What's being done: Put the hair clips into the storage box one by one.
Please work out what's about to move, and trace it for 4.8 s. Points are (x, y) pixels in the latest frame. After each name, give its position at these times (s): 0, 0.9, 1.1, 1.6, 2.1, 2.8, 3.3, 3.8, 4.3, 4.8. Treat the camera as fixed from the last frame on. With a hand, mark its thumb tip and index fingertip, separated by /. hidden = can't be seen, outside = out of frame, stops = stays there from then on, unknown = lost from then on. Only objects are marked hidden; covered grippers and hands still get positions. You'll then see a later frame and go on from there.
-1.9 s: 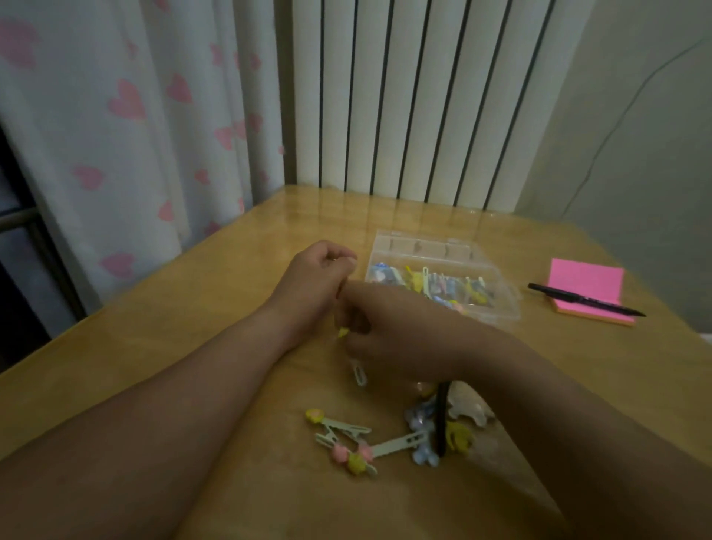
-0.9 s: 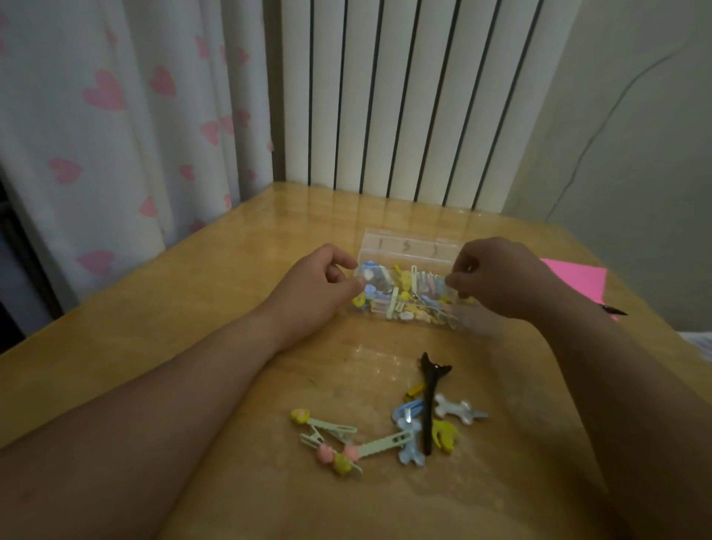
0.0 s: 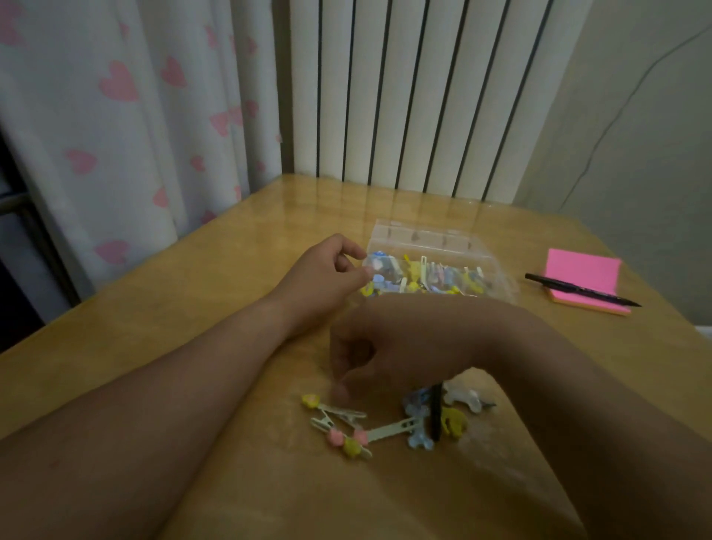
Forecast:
pale green hair clip with yellow ball: (332, 409) (437, 261) (457, 232) hidden hidden hidden hidden hidden hidden hidden
long black hair clip: (435, 407) (435, 407) (435, 407) (435, 407) (435, 407) (441, 389) (456, 378) stops
right hand: (334, 390)/(343, 379) (374, 302)/(382, 310) (455, 244)/(457, 249) (483, 289)/(483, 290) (477, 284)/(476, 288) (421, 363)/(412, 349) (450, 350)/(456, 345) (445, 267)/(450, 262) (483, 288)/(479, 284) (449, 327)/(436, 320)

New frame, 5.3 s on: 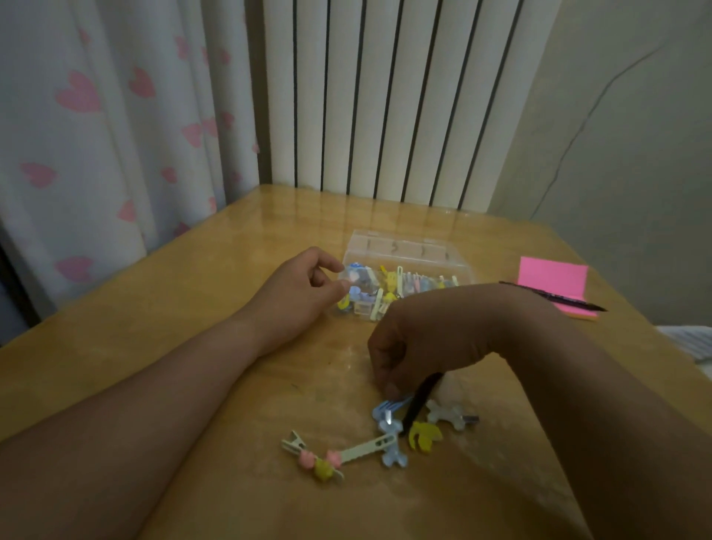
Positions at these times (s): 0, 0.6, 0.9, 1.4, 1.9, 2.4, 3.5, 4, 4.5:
blue snap hair clip: (388, 406) (388, 406) (388, 406) (388, 406) (388, 406) (377, 375) hidden hidden hidden
right hand: (391, 391)/(387, 388) (397, 366)/(383, 364) (421, 263)/(419, 260) (460, 299)/(457, 298) (405, 359)/(391, 345) (384, 381)/(386, 371) (456, 293)/(454, 290) (373, 321)/(372, 314) (279, 452)/(317, 428)

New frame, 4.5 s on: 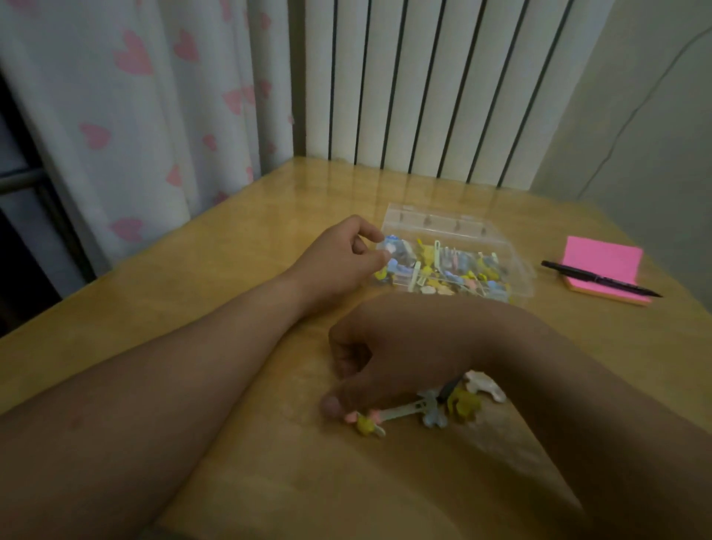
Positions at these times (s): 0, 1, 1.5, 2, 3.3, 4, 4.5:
white bone-shaped hair clip: (485, 385) (485, 385) (485, 385) (485, 385) (481, 383) (517, 332) (523, 267)
left hand: (391, 251)/(382, 242) (389, 251)/(384, 242) (390, 251)/(385, 241) (391, 251)/(385, 240) (376, 247)/(376, 241) (369, 245)/(374, 239) (390, 245)/(384, 241)
right hand: (324, 405)/(358, 387) (438, 249)/(440, 261) (492, 263)/(498, 251) (488, 277)/(502, 272) (492, 394)/(492, 372) (520, 344)/(519, 334) (524, 272)/(521, 271)

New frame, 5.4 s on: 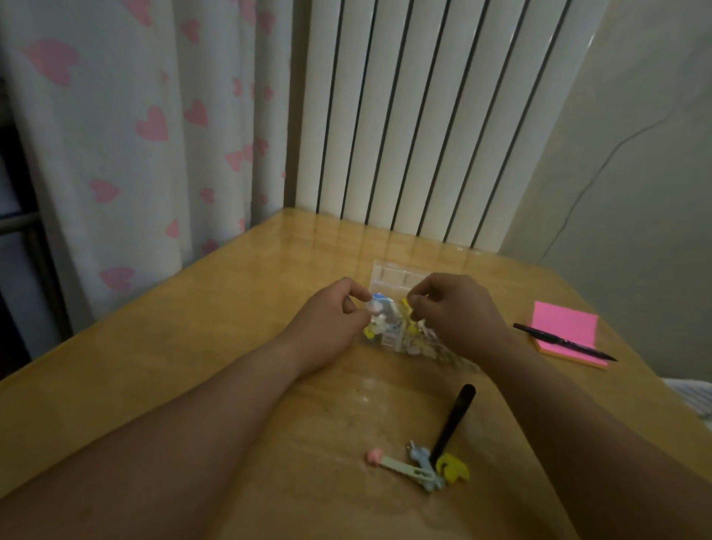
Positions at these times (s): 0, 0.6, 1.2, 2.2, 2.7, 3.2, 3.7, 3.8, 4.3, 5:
light blue bone-shaped hair clip: (426, 468) (426, 468) (426, 468) (424, 409) (417, 353) hidden hidden hidden hidden hidden
pale green hair clip with pink flower: (397, 465) (397, 465) (397, 465) (397, 465) (397, 465) (397, 465) (397, 465) (397, 465) (397, 465) (369, 404)
right hand: (414, 295)/(410, 299) (434, 344)/(433, 349) (423, 460)/(398, 436) (425, 403)/(425, 387) (420, 360)/(418, 347) (411, 296)/(421, 292) (402, 311)/(409, 313) (407, 306)/(413, 308) (409, 329)/(411, 331) (378, 411)/(382, 408)

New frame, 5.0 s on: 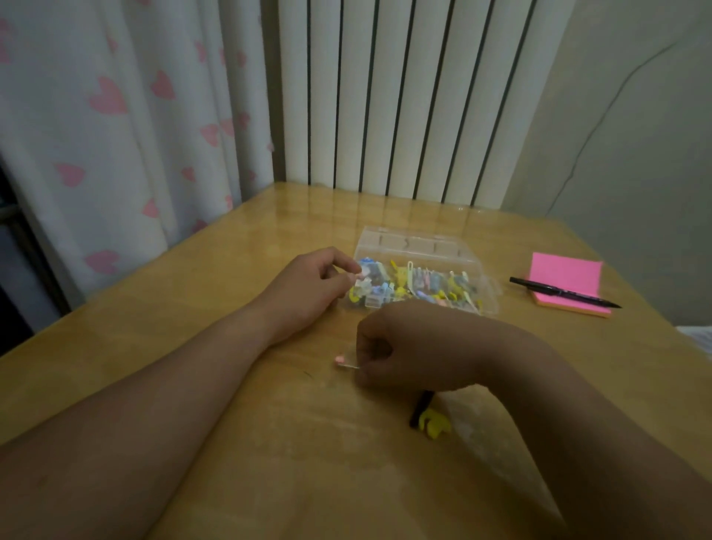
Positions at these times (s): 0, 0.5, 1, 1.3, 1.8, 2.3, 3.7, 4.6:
yellow fruit-shaped hair clip: (434, 423) (434, 423) (434, 423) (434, 423) (434, 423) (434, 423) (491, 275) hidden
right hand: (358, 371)/(364, 368) (419, 278)/(426, 275) (409, 272)/(417, 285) (417, 272)/(422, 286) (416, 273)/(418, 278) (442, 397)/(442, 388) (494, 272)/(498, 272) (438, 350)/(424, 337)

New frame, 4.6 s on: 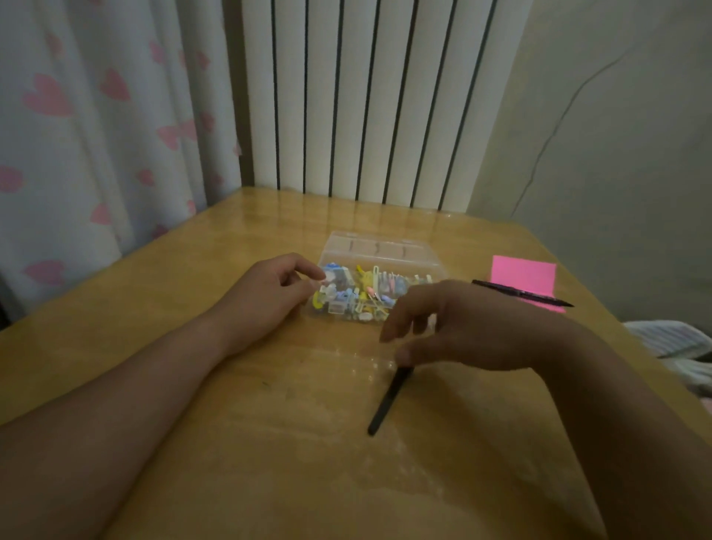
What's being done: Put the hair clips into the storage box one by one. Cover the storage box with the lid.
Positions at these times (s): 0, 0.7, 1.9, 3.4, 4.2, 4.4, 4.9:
long black hair clip: (390, 396) (390, 380) (396, 293) (402, 296) stops
left hand: (319, 280)/(325, 279) (315, 281)/(321, 282) (317, 280)/(323, 280) (325, 237)/(317, 236) (329, 248)/(339, 246) (333, 269)/(338, 254) (369, 314)/(346, 275)
right hand: (398, 354)/(384, 341) (408, 389)/(395, 364) (409, 291)/(408, 287) (448, 262)/(445, 250) (454, 253)/(438, 261) (438, 278)/(434, 264) (400, 315)/(428, 282)

